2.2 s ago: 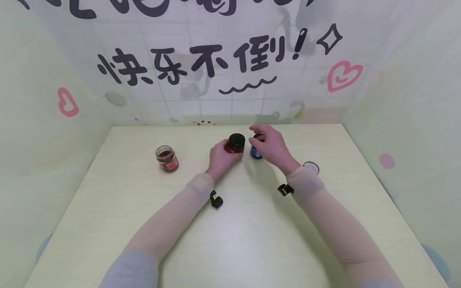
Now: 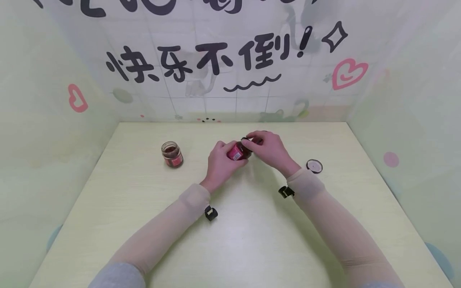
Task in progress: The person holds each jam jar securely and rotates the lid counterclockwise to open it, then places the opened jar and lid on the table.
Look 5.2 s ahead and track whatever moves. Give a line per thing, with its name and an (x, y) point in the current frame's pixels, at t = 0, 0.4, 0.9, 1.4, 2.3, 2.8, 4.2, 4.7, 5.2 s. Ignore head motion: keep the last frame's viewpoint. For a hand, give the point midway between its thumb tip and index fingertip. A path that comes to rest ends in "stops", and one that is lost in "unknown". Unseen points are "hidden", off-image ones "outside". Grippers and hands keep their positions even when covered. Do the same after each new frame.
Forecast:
red jam jar with pink label: (238, 152) (239, 155) (239, 160) (239, 163) (240, 167) (240, 169) (238, 173) stops
black jar lid with white inside: (246, 145) (246, 149) (247, 153) (247, 155) (249, 157) (251, 158) (250, 161) (250, 158) (247, 159)
left hand: (237, 151) (237, 156) (238, 160) (238, 166) (238, 171) (240, 173) (238, 176) (239, 172) (237, 171)
right hand: (238, 140) (236, 143) (237, 148) (235, 152) (236, 155) (238, 157) (237, 161) (236, 157) (233, 155)

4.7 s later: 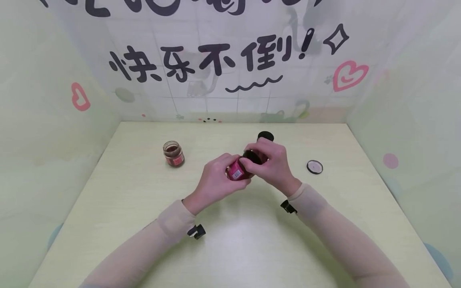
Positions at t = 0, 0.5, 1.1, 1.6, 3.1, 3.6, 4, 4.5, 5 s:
red jam jar with pink label: (239, 170) (237, 170) (237, 171) (235, 173) (234, 176) (233, 177) (234, 178) stops
black jar lid with white inside: (251, 158) (248, 159) (247, 159) (245, 162) (244, 167) (243, 167) (244, 169) stops
left hand: (240, 172) (239, 171) (238, 172) (235, 174) (234, 178) (234, 180) stops
right hand: (238, 157) (234, 155) (233, 160) (231, 163) (231, 168) (231, 169) (231, 167) (234, 168) (233, 170)

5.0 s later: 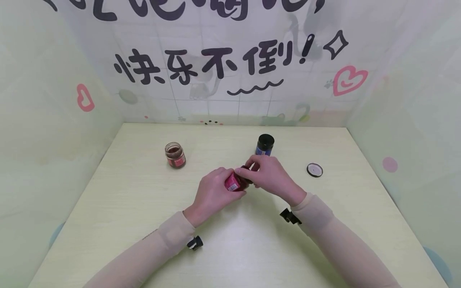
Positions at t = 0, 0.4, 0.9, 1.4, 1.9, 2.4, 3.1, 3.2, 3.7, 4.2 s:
red jam jar with pink label: (236, 182) (235, 182) (233, 182) (233, 181) (232, 182) (231, 182) (229, 183) (229, 183) (227, 182) (221, 180)
black jar lid with white inside: (245, 173) (244, 172) (243, 172) (243, 171) (243, 172) (243, 172) (242, 174) (242, 174) (246, 172) (254, 174)
left hand: (234, 184) (234, 185) (233, 184) (232, 184) (232, 182) (231, 183) (231, 186) (230, 186) (226, 185) (219, 182)
right hand: (234, 172) (232, 173) (232, 173) (232, 173) (232, 173) (231, 174) (231, 177) (231, 176) (235, 174) (243, 177)

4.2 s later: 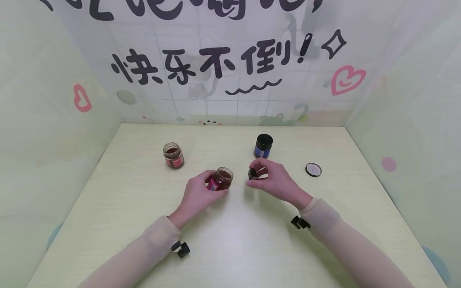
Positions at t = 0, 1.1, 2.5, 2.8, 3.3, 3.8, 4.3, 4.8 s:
red jam jar with pink label: (220, 180) (201, 178) (178, 178) (174, 176) (172, 175) (172, 177) (172, 177) (176, 177)
black jar lid with white inside: (253, 174) (274, 174) (291, 181) (297, 181) (303, 183) stops
left hand: (218, 182) (200, 181) (178, 178) (175, 176) (174, 174) (172, 176) (173, 176) (168, 167)
right hand: (242, 177) (262, 175) (287, 182) (290, 182) (293, 183) (295, 184) (295, 184) (292, 175)

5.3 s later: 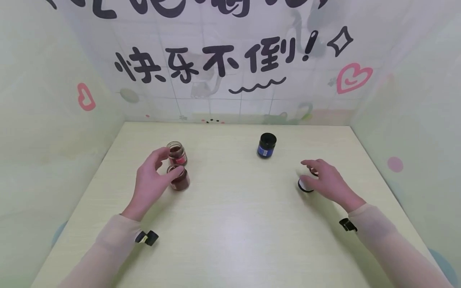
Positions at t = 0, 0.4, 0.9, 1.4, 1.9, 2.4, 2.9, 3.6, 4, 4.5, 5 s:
left hand: (170, 158) (178, 152) (196, 148) (214, 142) (230, 141) (243, 141) (247, 142) (256, 144) (260, 144) (262, 146) (262, 148)
right hand: (295, 169) (297, 162) (294, 155) (289, 150) (286, 146) stops

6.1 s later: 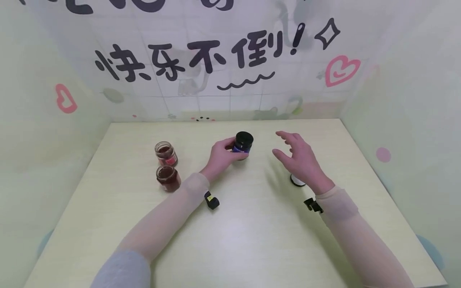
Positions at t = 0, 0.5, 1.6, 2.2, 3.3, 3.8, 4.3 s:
dark jam jar with blue label: (242, 145) (236, 152) (233, 163) (237, 166) (241, 172) stops
left hand: (239, 146) (233, 151) (230, 164) (235, 168) (239, 176) stops
right hand: (268, 142) (262, 145) (246, 151) (239, 154) (237, 164) stops

